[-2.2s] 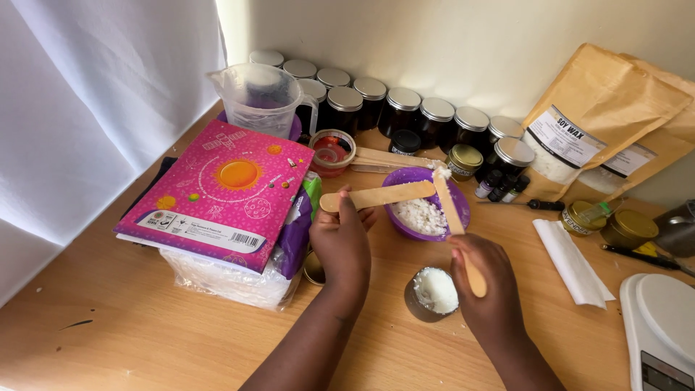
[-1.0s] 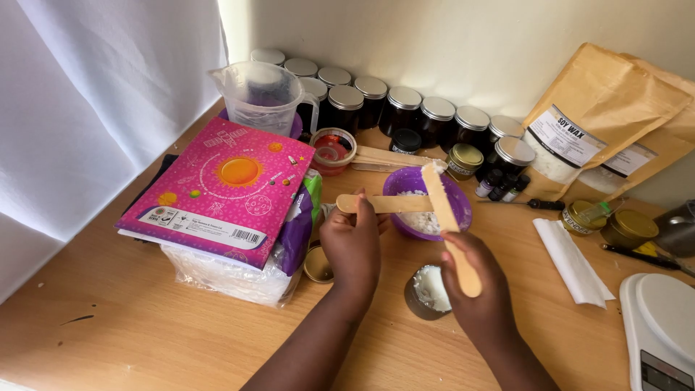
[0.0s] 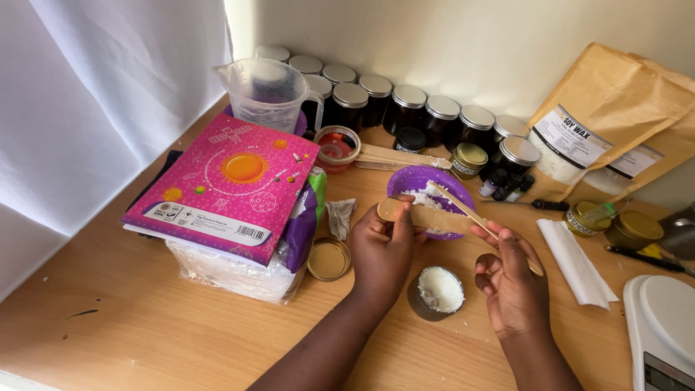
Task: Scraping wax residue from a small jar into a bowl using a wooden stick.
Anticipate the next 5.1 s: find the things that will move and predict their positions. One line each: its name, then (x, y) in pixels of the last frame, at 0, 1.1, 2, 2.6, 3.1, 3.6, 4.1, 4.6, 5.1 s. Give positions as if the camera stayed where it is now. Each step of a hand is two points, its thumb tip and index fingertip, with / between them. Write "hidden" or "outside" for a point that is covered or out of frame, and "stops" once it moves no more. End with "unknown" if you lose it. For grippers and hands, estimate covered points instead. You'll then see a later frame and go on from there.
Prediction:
wide wooden craft stick: (427, 217) (392, 204) (404, 208) (381, 200) (378, 193) (382, 193) (380, 193) (373, 199) (379, 201)
wide wooden craft stick: (485, 227) (498, 238) (476, 220) (470, 234) (480, 238) (477, 229) (486, 232) (459, 247) (479, 237)
left hand: (406, 206)/(415, 203) (363, 196)/(369, 191) (374, 198)/(380, 191) (350, 191)/(351, 185) (345, 189)/(345, 181) (345, 187)/(346, 180) (349, 175)/(354, 183) (344, 186)/(344, 210) (344, 191)/(349, 211)
right hand: (503, 232)/(488, 226) (523, 240)/(498, 236) (476, 241)/(472, 221) (476, 251)/(464, 239) (485, 262)/(478, 244) (491, 244)/(481, 229) (502, 246)/(490, 230) (484, 265)/(467, 246) (504, 250)/(485, 237)

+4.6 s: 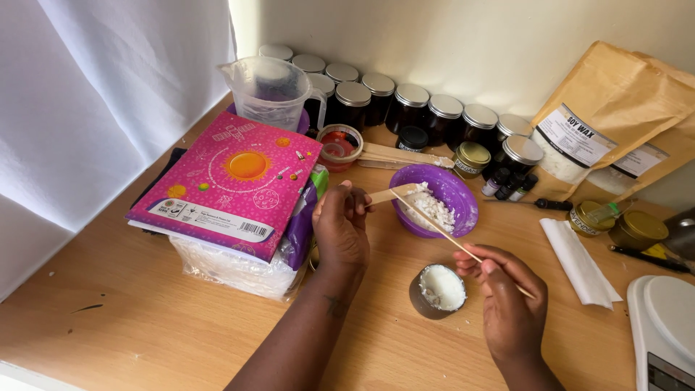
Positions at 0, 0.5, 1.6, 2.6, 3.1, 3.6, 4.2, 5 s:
wide wooden craft stick: (376, 198) (382, 200) (385, 203) (392, 193) (399, 208) (407, 217) (392, 199) (395, 195)
wide wooden craft stick: (462, 247) (482, 236) (483, 235) (493, 230) (481, 228) (495, 231) (529, 235) (535, 262)
left hand: (347, 185)/(347, 208) (347, 190)/(351, 210) (369, 196)/(368, 224) (329, 177)/(341, 203) (362, 183)/(365, 225) (392, 196)/(388, 237) (361, 177)/(374, 198) (397, 223)/(373, 224)
right hand: (487, 265)/(469, 246) (507, 250)/(488, 236) (499, 251)/(489, 233) (515, 248)/(500, 232) (514, 248)/(490, 232) (522, 246)/(510, 228) (556, 250)/(547, 232) (613, 258)/(564, 260)

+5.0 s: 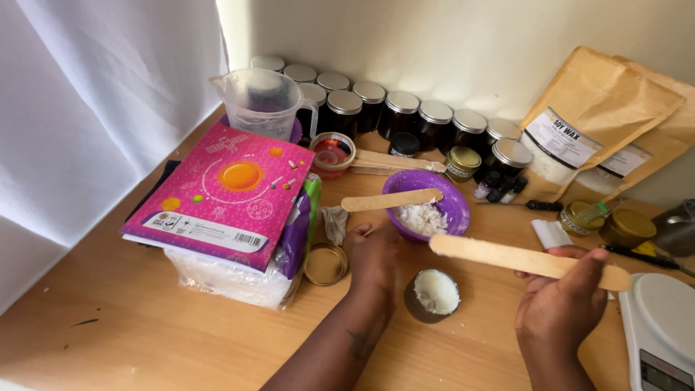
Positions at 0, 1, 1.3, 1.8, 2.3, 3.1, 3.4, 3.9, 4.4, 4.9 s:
wide wooden craft stick: (529, 261) (513, 244) (502, 242) (499, 246) (476, 262) (471, 262) (467, 256) (473, 245) (490, 244) (484, 257)
left hand: (393, 225)/(369, 226) (436, 328)/(433, 269) (437, 330)/(434, 266) (438, 332)/(437, 269) (435, 333)/(441, 273) (432, 332)/(437, 290) (432, 332)/(441, 286) (433, 332)/(444, 276) (426, 329)/(437, 267) (433, 330)/(438, 283)
right hand: (605, 255)/(557, 258) (573, 197)/(553, 203) (569, 208)/(520, 227) (566, 207)/(520, 227) (507, 260)/(476, 265) (502, 252)/(473, 259) (505, 239)/(473, 250) (522, 209)/(487, 229) (550, 206)/(507, 229) (531, 242)/(494, 251)

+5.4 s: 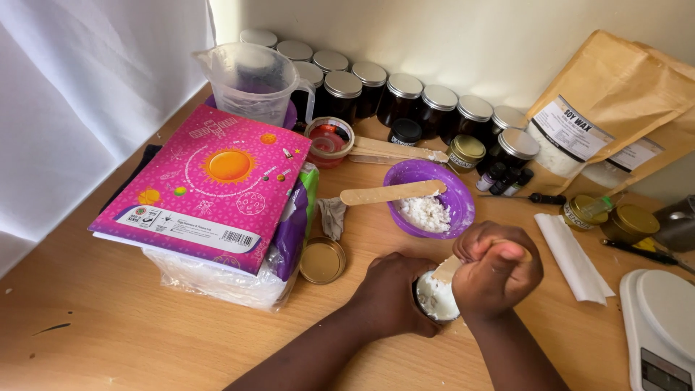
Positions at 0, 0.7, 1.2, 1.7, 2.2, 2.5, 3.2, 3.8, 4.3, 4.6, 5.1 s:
wide wooden craft stick: (481, 262) (484, 245) (518, 248) (491, 269) (467, 270) (468, 263) (478, 262) (502, 256) (499, 257) (494, 267) (475, 271)
left hand: (436, 332)/(441, 288) (440, 337)/(442, 278) (440, 342)/(433, 258) (434, 333)/(440, 283) (433, 333)/(434, 289) (436, 331)/(436, 286) (434, 338)/(438, 267) (437, 343)/(439, 262) (429, 328)/(435, 259) (426, 325)/(439, 282) (426, 325)/(430, 296)
right hand: (515, 249)/(478, 254) (538, 198)/(497, 220) (593, 217)/(531, 234) (537, 272)/(491, 274) (484, 268)/(456, 270) (495, 249)/(462, 260) (522, 230)/(480, 254) (553, 230)/(503, 254) (559, 239)/(503, 254) (548, 261)/(501, 268) (507, 270)/(470, 269)

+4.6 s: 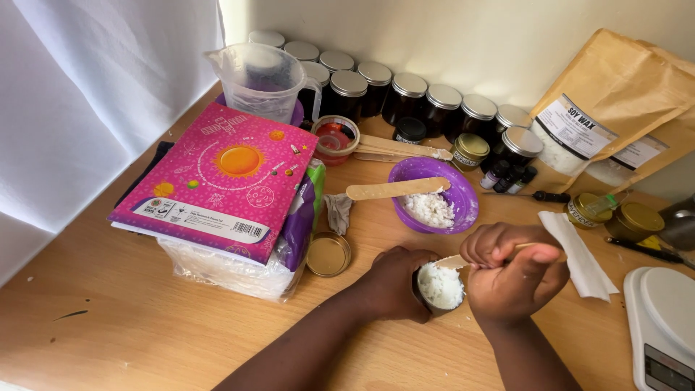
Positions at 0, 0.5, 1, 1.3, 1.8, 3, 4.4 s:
wide wooden craft stick: (495, 256) (477, 260) (472, 248) (478, 232) (510, 240) (480, 260) (490, 236)
left hand: (429, 317)/(442, 276) (429, 317)/(433, 290) (425, 319)/(430, 288) (424, 320)/(442, 282) (434, 323)/(443, 260) (437, 323)/(440, 284) (441, 328)/(450, 269)
right hand: (546, 249)/(502, 258) (507, 258)/(472, 260) (507, 229)/(472, 243) (517, 193)/(482, 219) (566, 213)/(513, 236) (499, 259)/(469, 263) (542, 203)/(499, 223)

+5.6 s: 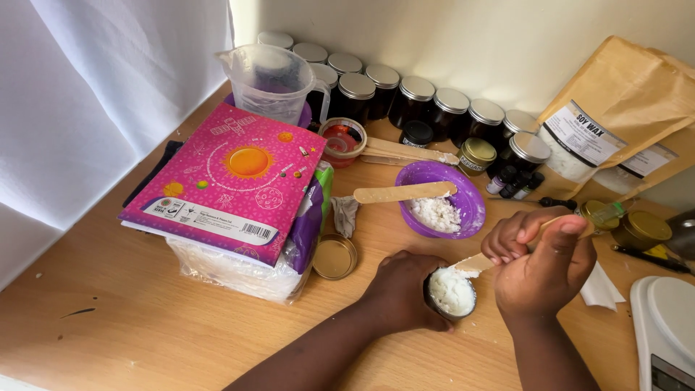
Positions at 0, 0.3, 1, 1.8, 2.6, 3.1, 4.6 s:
wide wooden craft stick: (519, 247) (522, 246) (518, 252) (491, 268) (489, 258) (490, 241) (516, 254)
left hand: (449, 335)/(451, 273) (450, 336)/(451, 275) (448, 336)/(451, 275) (444, 334)/(450, 286) (445, 333)/(447, 288) (447, 334)/(451, 285) (448, 335)/(451, 272)
right hand: (579, 221)/(526, 242) (585, 222)/(529, 240) (575, 231)/(523, 245) (514, 266)/(484, 267) (519, 242)/(483, 251) (529, 204)/(494, 229) (568, 238)/(518, 250)

